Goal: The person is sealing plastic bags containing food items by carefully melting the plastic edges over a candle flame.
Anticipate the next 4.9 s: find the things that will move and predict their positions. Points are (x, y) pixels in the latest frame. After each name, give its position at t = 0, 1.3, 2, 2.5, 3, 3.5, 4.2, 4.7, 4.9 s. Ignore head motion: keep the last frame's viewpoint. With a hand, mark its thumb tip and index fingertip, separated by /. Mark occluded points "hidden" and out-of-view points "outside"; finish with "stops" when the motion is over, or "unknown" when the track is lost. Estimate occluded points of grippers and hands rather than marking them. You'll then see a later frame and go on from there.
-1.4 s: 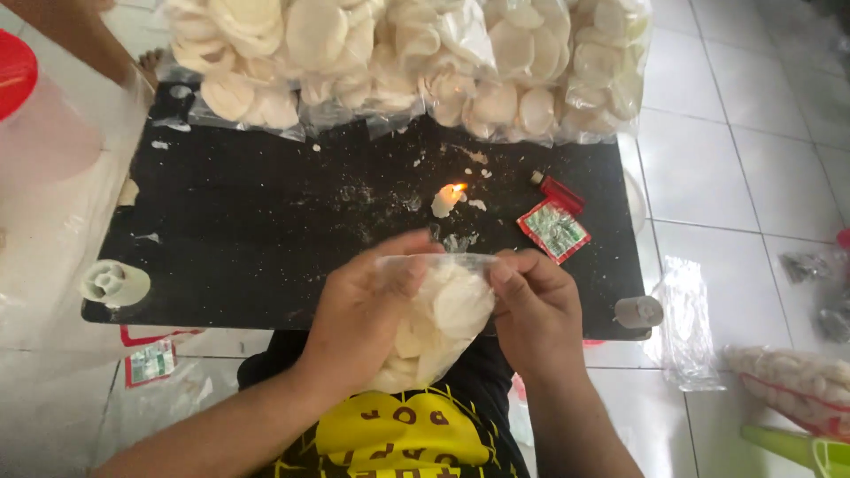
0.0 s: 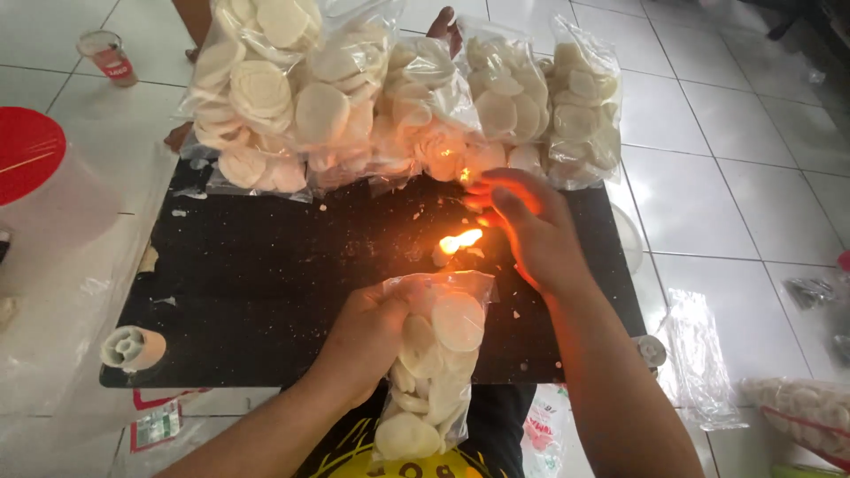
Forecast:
left hand: (412, 285)/(432, 307) (388, 275)/(416, 299) (382, 277)/(412, 310) (381, 273)/(410, 307) (380, 270)/(410, 297) (394, 274)/(423, 294) (417, 310)/(440, 307) (407, 294)/(431, 290) (408, 290)/(426, 287)
right hand: (498, 190)/(484, 174) (466, 266)/(461, 283) (461, 259)/(458, 271) (462, 260)/(459, 269) (460, 257)/(456, 269) (477, 261)/(469, 272) (514, 271)/(481, 262) (483, 284)/(474, 290) (471, 275)/(463, 277)

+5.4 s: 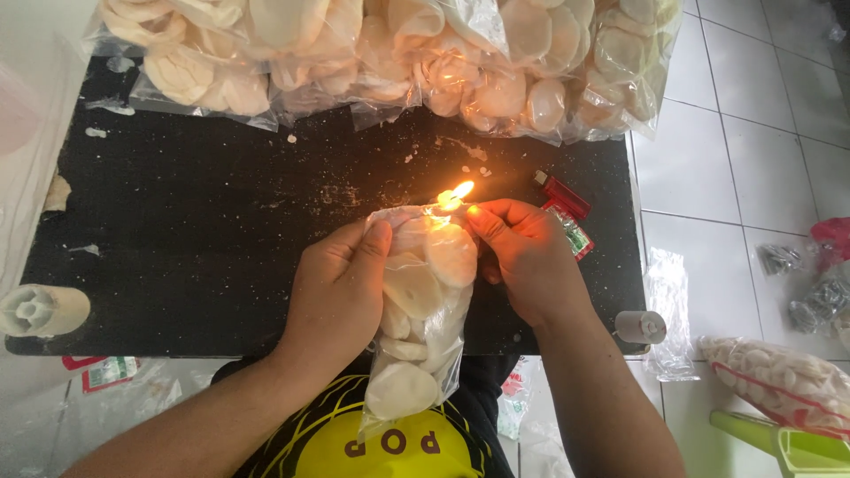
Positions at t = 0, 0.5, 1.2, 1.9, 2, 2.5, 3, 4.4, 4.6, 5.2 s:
clear plastic bag of round white crackers: (418, 313) (418, 311) (456, 333) (466, 308) (471, 302) (477, 298) (481, 299) (432, 304) (418, 307) (407, 323)
left hand: (377, 219)/(411, 251) (373, 221)/(408, 245) (440, 279)/(459, 293) (442, 250)/(455, 241) (437, 242)/(452, 248) (445, 221)/(457, 253) (440, 221)/(457, 249) (383, 214)/(401, 244) (361, 221)/(384, 249) (348, 249)/(361, 269)
right hand: (475, 208)/(462, 220) (477, 206)/(464, 220) (529, 260)/(515, 263) (538, 238)/(526, 241) (544, 233)/(540, 243) (566, 230)/(553, 248) (564, 230)/(550, 249) (501, 209)/(489, 235) (481, 215)/(474, 238) (463, 220)/(456, 241)

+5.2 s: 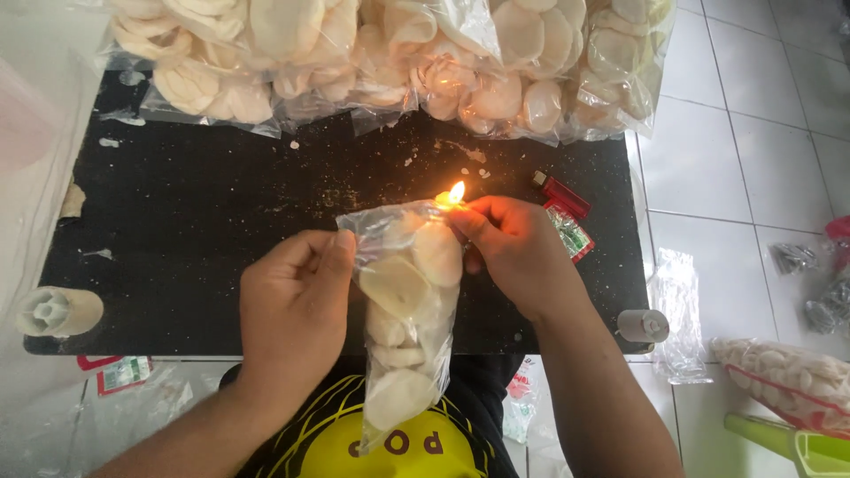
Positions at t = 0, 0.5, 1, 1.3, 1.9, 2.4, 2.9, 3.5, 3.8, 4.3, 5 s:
clear plastic bag of round white crackers: (405, 319) (436, 347) (456, 389) (477, 391) (492, 389) (462, 316) (470, 301) (466, 300) (457, 301) (443, 301) (450, 317)
left hand: (347, 247)/(360, 267) (379, 319)/(391, 325) (425, 371)/(452, 343) (455, 379)/(476, 366) (491, 367)/(505, 340) (449, 248)/(469, 249) (460, 234)/(482, 245) (455, 229)/(467, 273) (438, 228)/(456, 271) (414, 223)/(438, 249) (425, 249)/(447, 296)
right hand: (458, 219)/(453, 239) (516, 315)/(520, 320) (499, 364)/(496, 363) (498, 410)/(497, 338) (496, 341)/(491, 338) (526, 234)/(516, 247) (537, 222)/(526, 235) (537, 221)/(522, 235) (525, 223)/(511, 235) (498, 215)/(486, 233) (513, 227)/(504, 244)

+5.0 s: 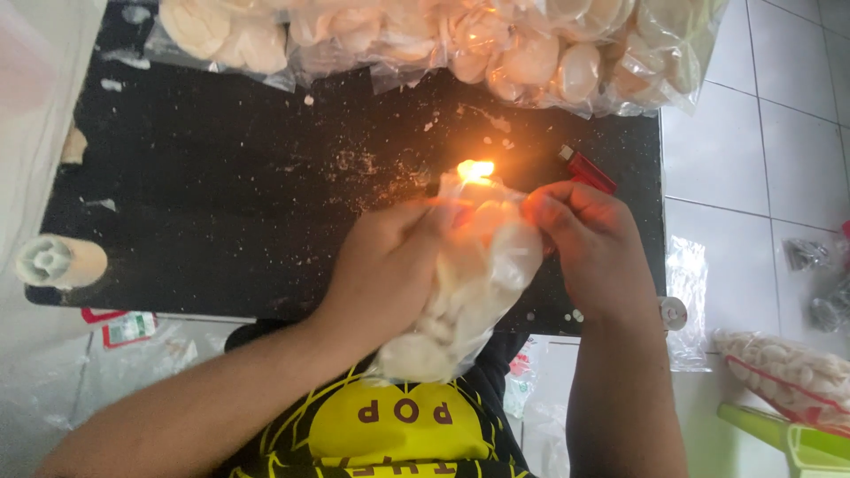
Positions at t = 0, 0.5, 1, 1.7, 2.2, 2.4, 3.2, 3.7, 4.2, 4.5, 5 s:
clear plastic bag of round white crackers: (465, 283) (433, 352) (443, 396) (449, 280) (445, 282) (444, 264) (457, 252) (452, 256) (426, 257) (422, 260) (466, 301)
left hand: (445, 207)/(464, 260) (401, 340)/(434, 303) (433, 380)/(457, 353) (417, 225)/(444, 199) (422, 197)/(435, 248) (435, 179)/(453, 213) (438, 157)/(459, 196) (434, 141)/(456, 191) (386, 138)/(409, 217) (374, 137)/(403, 221) (430, 264)/(465, 247)
right hand: (538, 194)/(525, 213) (464, 338)/(440, 269) (453, 365)/(459, 360) (540, 214)/(513, 215) (517, 198)/(502, 221) (522, 181)/(510, 204) (543, 165)/(529, 190) (540, 159)/(520, 181) (509, 148)/(489, 182) (487, 144)/(476, 180) (554, 241)/(540, 258)

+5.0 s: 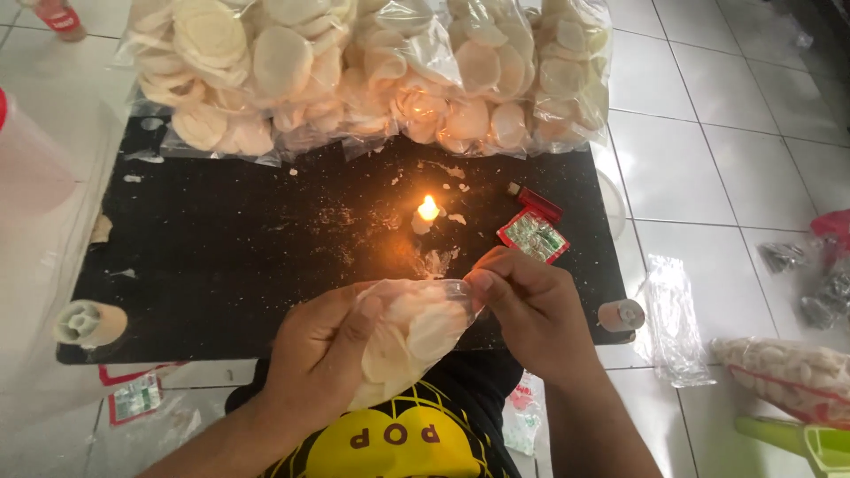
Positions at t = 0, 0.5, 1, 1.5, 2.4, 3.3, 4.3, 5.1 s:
clear plastic bag of round white crackers: (412, 335) (414, 353) (417, 352) (420, 339) (417, 386) (395, 333) (410, 367) (208, 251)
left hand: (375, 307)/(406, 291) (387, 337)/(417, 319) (401, 354)/(420, 320) (417, 388)/(414, 348) (385, 470)/(416, 385) (393, 413)/(393, 307) (372, 385)/(392, 370) (241, 356)/(278, 334)
right hand: (478, 278)/(471, 293) (452, 329)/(448, 328) (456, 344)/(433, 312) (457, 319)/(443, 293) (455, 380)/(463, 367) (476, 329)/(486, 259) (477, 377)/(487, 349) (475, 378)/(476, 395)

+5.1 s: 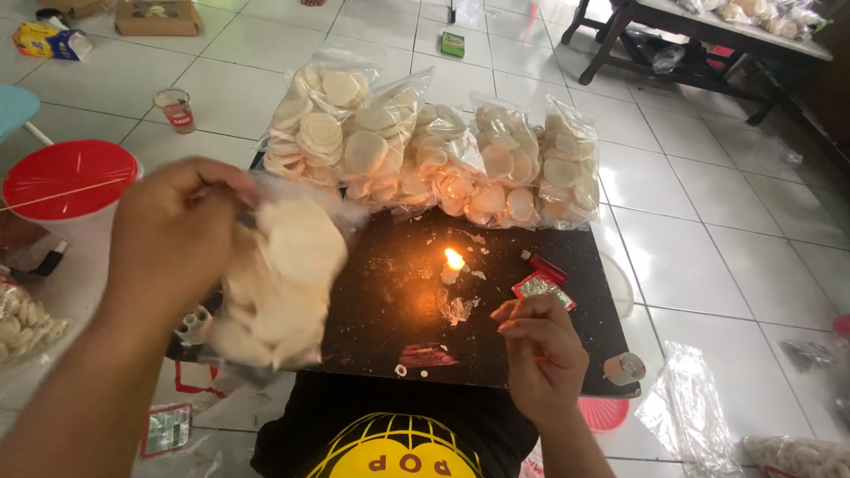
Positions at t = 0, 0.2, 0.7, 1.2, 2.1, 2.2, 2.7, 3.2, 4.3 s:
clear plastic bag of round white crackers: (279, 276) (276, 289) stops
clear plastic bag of pale yellowish crackers: (568, 158) (568, 158) (568, 158) (568, 158) (568, 158) (568, 158) (568, 158) (568, 158) (453, 390)
left hand: (302, 335)/(331, 318) (281, 285)/(310, 262) (319, 177)/(319, 143) (431, 171)/(431, 131) (478, 160)/(485, 127) (449, 168)/(455, 129) outside/(410, 452) (381, 448)/(401, 414) (443, 436)/(442, 341)
right hand: (481, 397)/(481, 407) (499, 392)/(497, 399) (530, 348)/(524, 349) (523, 353)/(516, 348) (525, 358)/(516, 354) (523, 361)/(515, 354) (529, 347)/(522, 338) (562, 133)/(614, 124) (500, 426)/(545, 352)

